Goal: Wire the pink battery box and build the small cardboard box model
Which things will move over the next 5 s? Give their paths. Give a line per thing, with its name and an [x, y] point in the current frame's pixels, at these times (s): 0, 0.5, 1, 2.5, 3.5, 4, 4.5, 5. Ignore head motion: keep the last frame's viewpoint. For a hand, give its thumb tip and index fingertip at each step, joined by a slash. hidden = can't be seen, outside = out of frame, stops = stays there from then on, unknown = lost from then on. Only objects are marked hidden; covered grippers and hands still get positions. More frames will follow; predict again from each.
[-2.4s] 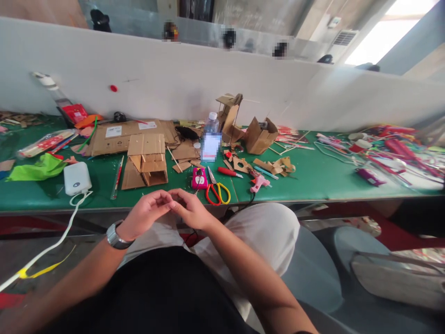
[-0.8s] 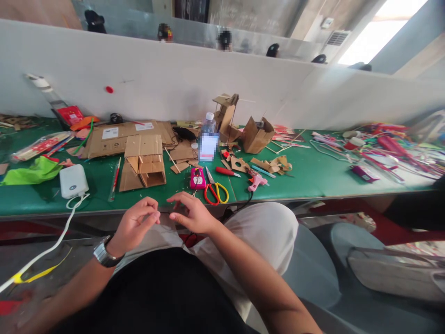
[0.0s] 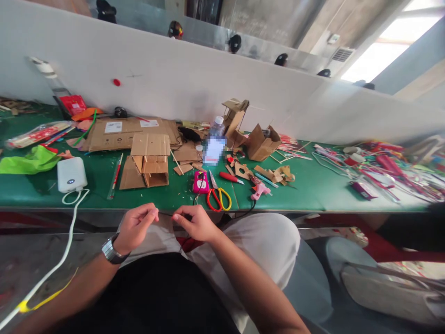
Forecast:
thin black cord: [165, 214] [166, 227] hidden hidden [195, 187] [201, 174] [198, 165] hidden
left hand: [158, 209]/[156, 222] [162, 215]/[159, 230] [176, 208]/[172, 219] [169, 202]/[166, 209] [210, 187]/[195, 194] [201, 185]/[192, 190] [197, 168]/[196, 175] [201, 181]/[203, 188]
right hand: [172, 217]/[173, 222] [197, 177]/[192, 179] [190, 169]/[191, 165] [197, 159]/[197, 158] [209, 171]/[209, 173] [205, 172]/[201, 171] [202, 164]/[199, 164] [193, 172]/[191, 173]

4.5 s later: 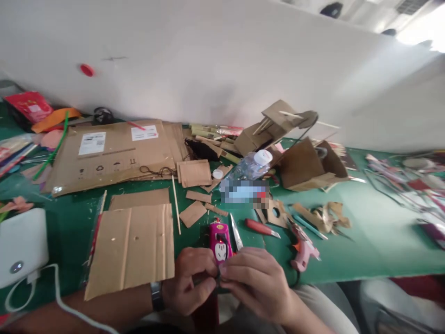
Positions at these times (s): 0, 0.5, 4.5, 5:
left hand: [216, 281]/[214, 288] [224, 311]/[224, 309] [236, 320]/[223, 315] [208, 262]/[210, 264]
right hand: [226, 283]/[220, 276] [210, 312]/[204, 301] [260, 243]/[256, 234] [225, 258]/[221, 254]

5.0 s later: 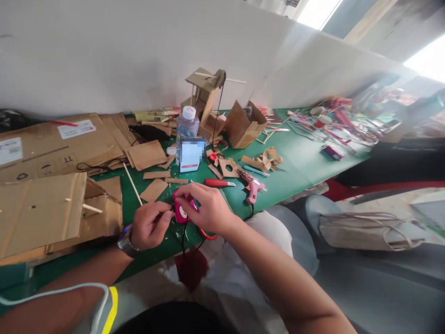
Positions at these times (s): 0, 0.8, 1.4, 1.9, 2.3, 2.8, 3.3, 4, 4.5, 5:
thin black cord: [173, 211] [168, 209] hidden hidden hidden [166, 197] [170, 192] stops
left hand: [169, 212]/[172, 214] [165, 208]/[171, 211] [168, 203]/[167, 207] [171, 205]/[170, 208] [166, 199]/[168, 203] [164, 197]/[167, 198] [168, 195]/[170, 196] stops
right hand: [179, 199]/[176, 198] [172, 210]/[168, 210] [193, 187]/[180, 184] unknown

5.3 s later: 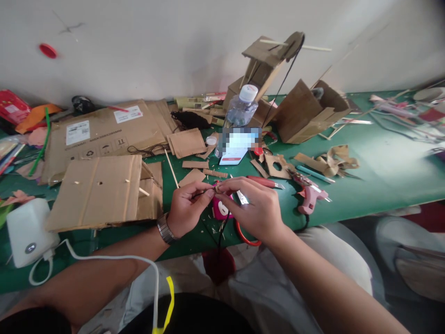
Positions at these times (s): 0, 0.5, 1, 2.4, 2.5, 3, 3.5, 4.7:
small cardboard strip: [195, 164] [195, 164] [195, 164] [194, 158] [204, 165] [222, 202] [219, 198] hidden
left hand: [214, 190]/[214, 190] [215, 191]/[217, 189] [217, 194]/[219, 195] [211, 194]/[204, 213] [207, 190]/[205, 208] [218, 198]/[214, 212] [210, 190]/[203, 208] [231, 221]/[203, 222]
right hand: [219, 192]/[220, 193] [220, 191]/[216, 186] [218, 198]/[212, 195] [211, 168]/[202, 167] [221, 168]/[214, 169] [235, 196]/[227, 199] [225, 204]/[223, 196] [175, 155]/[175, 156]

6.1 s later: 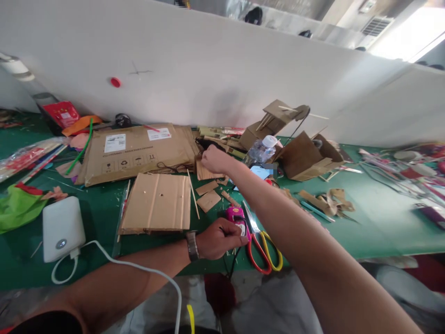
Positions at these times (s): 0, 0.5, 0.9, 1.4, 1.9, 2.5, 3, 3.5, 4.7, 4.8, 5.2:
thin black cord: [232, 258] [236, 252] [235, 242] [235, 231] [234, 222] [226, 211] [219, 213] [214, 209] [228, 217] [229, 218] [225, 214]
small cardboard strip: hidden hidden hidden hidden [238, 222] [234, 211] [231, 214] [227, 213] [239, 219] stops
red-handled craft knife: [277, 214] [277, 214] [277, 214] [277, 214] [277, 214] [277, 214] [277, 214] [270, 213] [265, 233] [267, 234] [304, 236]
stacked cardboard squares: [207, 171] [185, 150] stops
left hand: [259, 244]/[226, 241] [255, 233]/[229, 241] [244, 238]/[231, 240] [232, 241]/[237, 243] [238, 222]/[232, 232] [233, 212]/[231, 216] [236, 217]/[233, 218] [232, 212]/[225, 213] [244, 223]/[242, 224] [245, 224]/[244, 226] [242, 222]/[244, 217]
right hand: [194, 158]/[195, 153] [229, 149]/[227, 158] [235, 226]/[226, 226] [229, 237]/[228, 241] [248, 217]/[248, 220] [247, 218]/[243, 214] [240, 224]/[238, 216] [262, 210]/[266, 207] [246, 225]/[241, 217] [246, 226]/[241, 218] [320, 225]/[284, 223]

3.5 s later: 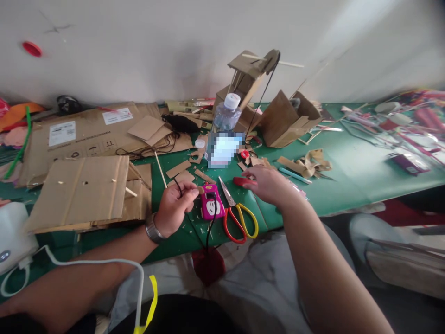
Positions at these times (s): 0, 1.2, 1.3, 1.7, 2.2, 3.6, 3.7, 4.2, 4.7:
thin black cord: [179, 188] [189, 194] [190, 195] [184, 192] [184, 195] [183, 197] [182, 197] [183, 195] [179, 202]
small cardboard strip: [194, 190] [201, 195] [202, 196] [203, 193] [204, 198] [205, 198] [205, 198] [206, 195] [205, 194]
red-handled craft knife: [245, 183] [226, 204] [227, 205] [261, 200] [260, 209] [256, 220] [255, 221] [250, 227] [242, 232]
left hand: [197, 189]/[194, 191] [204, 198]/[208, 199] [204, 199]/[209, 201] [201, 197]/[208, 191] [204, 203]/[208, 195] [202, 200]/[210, 204] [204, 202]/[213, 201] [205, 193]/[214, 199] [204, 195]/[206, 199]
right hand: [238, 182]/[241, 178] [209, 200]/[201, 192] [208, 201]/[200, 193] [273, 186]/[241, 190] [262, 208]/[228, 199] [243, 216]/[225, 210] [241, 218]/[222, 212] [231, 218]/[218, 211] [220, 222]/[210, 215]

